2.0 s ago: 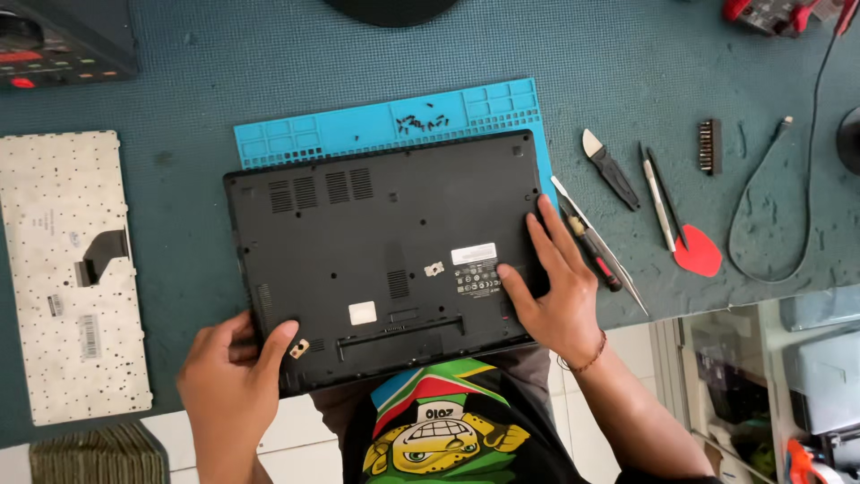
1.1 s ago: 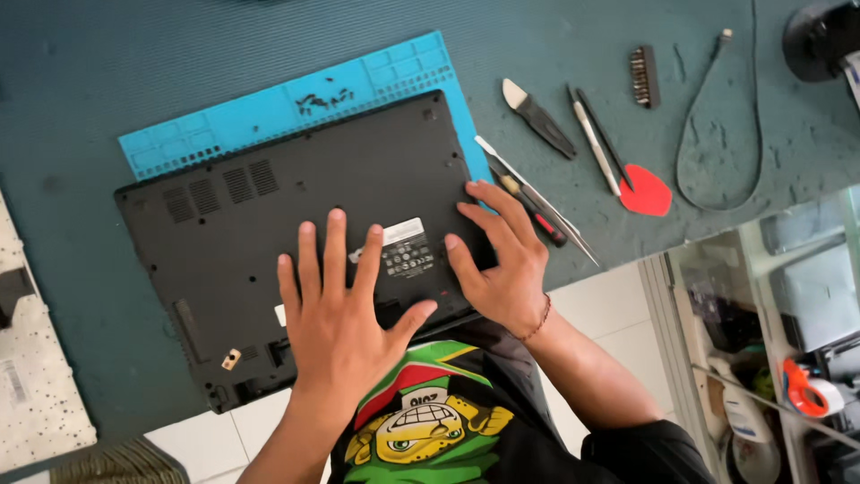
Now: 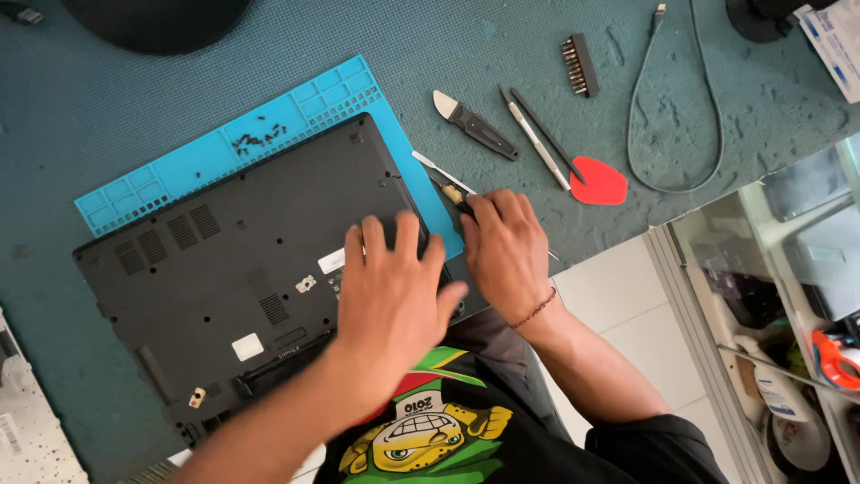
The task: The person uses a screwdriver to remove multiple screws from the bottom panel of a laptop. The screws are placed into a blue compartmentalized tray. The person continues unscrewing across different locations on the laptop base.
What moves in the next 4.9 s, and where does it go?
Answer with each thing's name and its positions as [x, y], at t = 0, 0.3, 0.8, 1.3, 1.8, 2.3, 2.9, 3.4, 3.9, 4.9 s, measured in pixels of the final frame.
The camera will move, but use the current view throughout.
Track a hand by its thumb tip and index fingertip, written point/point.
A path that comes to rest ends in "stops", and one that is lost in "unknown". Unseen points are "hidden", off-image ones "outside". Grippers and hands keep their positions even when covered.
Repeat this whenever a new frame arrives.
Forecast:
black and red screwdriver: [468, 208] [469, 210] [464, 213] [457, 240] [366, 318] [332, 350] [332, 396] [337, 390] [369, 343] [421, 330]
left hand: [462, 286]/[425, 248] [453, 169]/[444, 178] [439, 152]/[438, 171] [401, 246]/[425, 215] [332, 335]/[330, 334] [261, 385]/[255, 389] [269, 425]/[268, 440] [280, 419]/[285, 428] [305, 413]/[307, 408] [413, 331]/[406, 337]
right hand: [466, 214]/[468, 202] [466, 218]/[472, 206] [461, 215]/[469, 208] [450, 243]/[456, 230] [365, 311]/[364, 319] [345, 337]/[341, 337] [361, 377]/[346, 378] [361, 377]/[337, 382] [401, 325]/[402, 287] [426, 329]/[401, 296]

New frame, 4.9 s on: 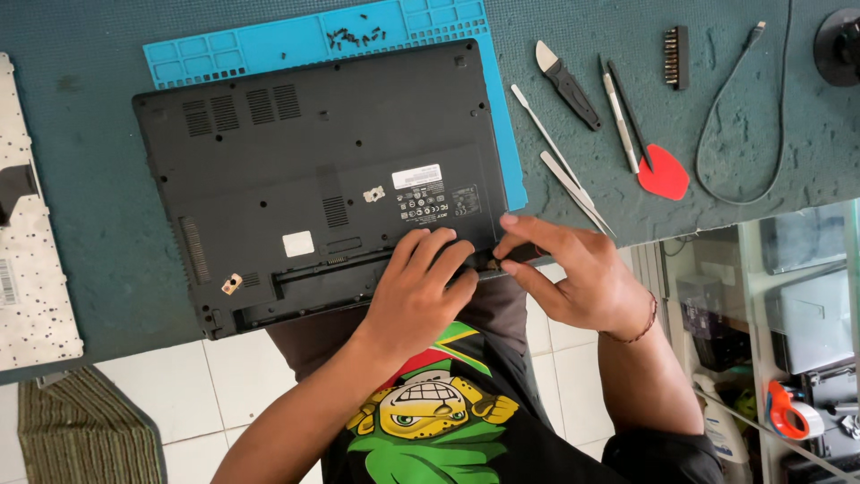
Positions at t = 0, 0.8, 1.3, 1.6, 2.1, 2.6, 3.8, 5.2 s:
black and red screwdriver: [511, 257] [502, 266] [500, 266] [491, 267] [504, 260] [483, 262] [488, 253] [497, 252]
right hand: [510, 260]/[503, 216] [522, 268]/[486, 235] [486, 266]/[524, 271] [477, 282]/[502, 276] [488, 268]/[520, 257] [476, 237]/[504, 263] [473, 257]/[500, 253] [487, 258]/[506, 258]

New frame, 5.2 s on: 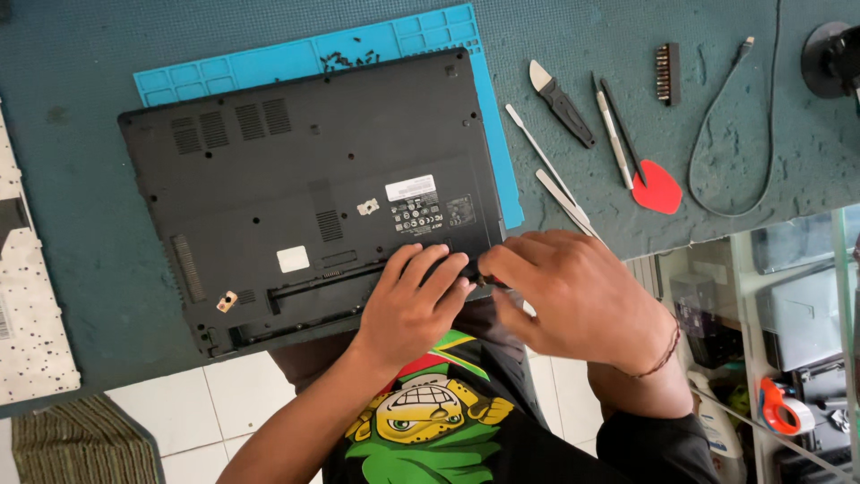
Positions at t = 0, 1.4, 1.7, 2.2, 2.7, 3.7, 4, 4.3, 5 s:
black and red screwdriver: [494, 280] [500, 281] [500, 278] [502, 281] [504, 280] [462, 259] stops
left hand: [464, 278]/[459, 283] [474, 283]/[445, 297] [474, 282]/[446, 296] [471, 281]/[446, 296] [472, 282]/[443, 298] [417, 285]/[413, 269] [411, 287]/[410, 273] [399, 280]/[413, 280] [398, 277]/[411, 273]
right hand: [485, 285]/[504, 286] [495, 283]/[521, 280] [492, 294]/[522, 280] [493, 292]/[521, 280] [503, 292]/[521, 281] [473, 239]/[475, 245] [477, 233]/[482, 254] [466, 239]/[479, 255] [470, 242]/[480, 256]

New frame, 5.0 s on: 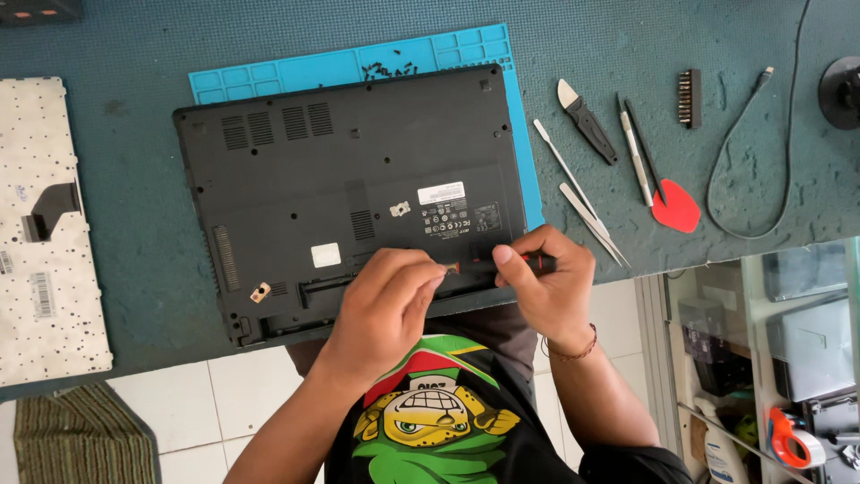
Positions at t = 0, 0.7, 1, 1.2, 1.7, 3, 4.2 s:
black and red screwdriver: [489, 266] [504, 269] [502, 276] [502, 280] [501, 281] [461, 285] [422, 297]
left hand: [432, 274]/[444, 270] [428, 282]/[432, 272] [422, 279]/[424, 272] [422, 278]/[424, 273] [423, 282]/[426, 276] [418, 304]/[411, 312] [396, 297]/[406, 315]
right hand: [498, 246]/[506, 260] [534, 246]/[529, 267] [537, 259]/[533, 274] [533, 266]/[534, 279] [530, 284]/[534, 274] [458, 291]/[446, 252] [438, 307]/[414, 292]

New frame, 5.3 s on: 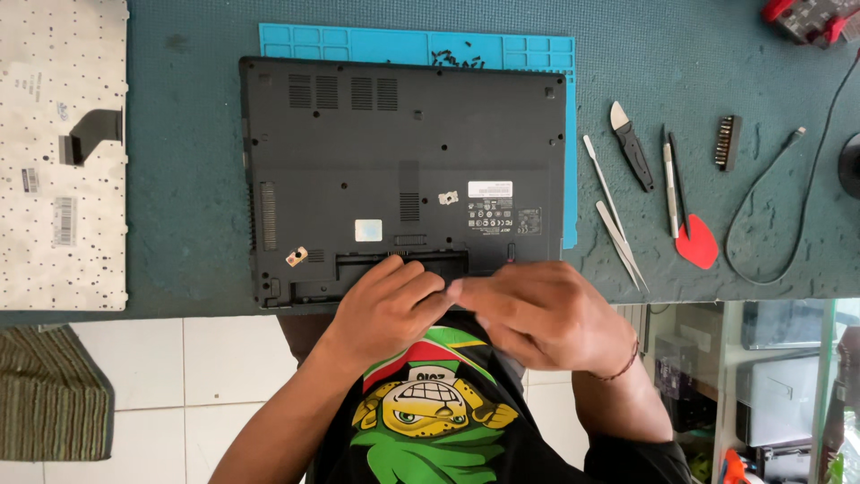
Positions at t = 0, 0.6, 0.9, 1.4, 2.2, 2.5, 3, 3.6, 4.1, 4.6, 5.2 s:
black and red screwdriver: hidden [475, 291] [484, 292] [488, 303] [481, 297] [476, 310] [479, 297] stops
right hand: [485, 308]/[456, 298] [461, 305]/[487, 298] [483, 293]/[472, 279] [480, 301]/[475, 290] [467, 304]/[496, 302] [467, 313]/[477, 315] [456, 304]/[476, 291] [468, 304]/[472, 282] [469, 299]/[474, 277] [462, 302]/[478, 283] [469, 294]/[491, 288]

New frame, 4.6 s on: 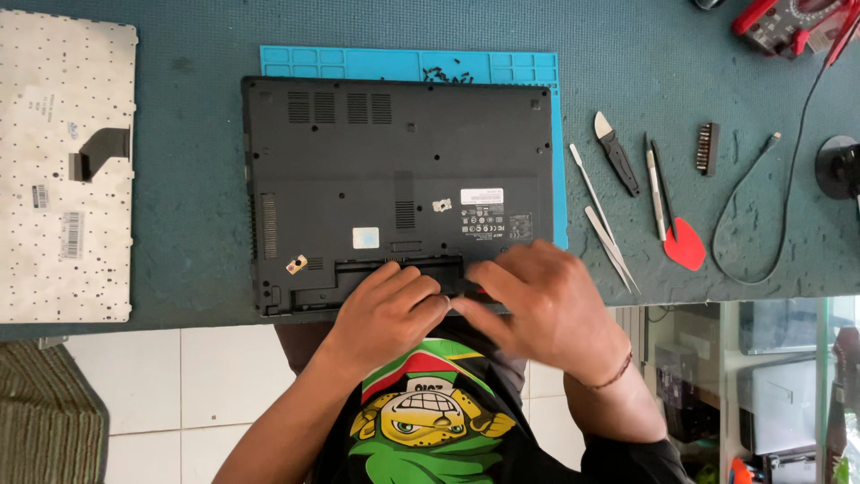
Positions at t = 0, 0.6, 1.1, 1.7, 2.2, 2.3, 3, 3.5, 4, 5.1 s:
black and red screwdriver: [477, 294] [478, 294] [480, 293] [486, 297] [486, 298] [486, 297] [468, 300] [486, 292] [494, 270] [484, 279]
left hand: [453, 294]/[431, 312] [449, 293]/[429, 314] [449, 291]/[424, 317] [450, 294]/[423, 318] [452, 294]/[423, 316] [451, 293]/[425, 315] [449, 292]/[435, 308] [450, 295]/[433, 309] [449, 285]/[448, 270] [408, 301]/[395, 282]
right hand: [456, 301]/[471, 283] [463, 294]/[484, 288] [473, 296]/[491, 287] [468, 308]/[486, 290] [480, 299]/[497, 297] [476, 296]/[504, 299] [471, 312]/[491, 307] [485, 293]/[494, 287] [500, 257]/[501, 257] [516, 270]/[506, 268]

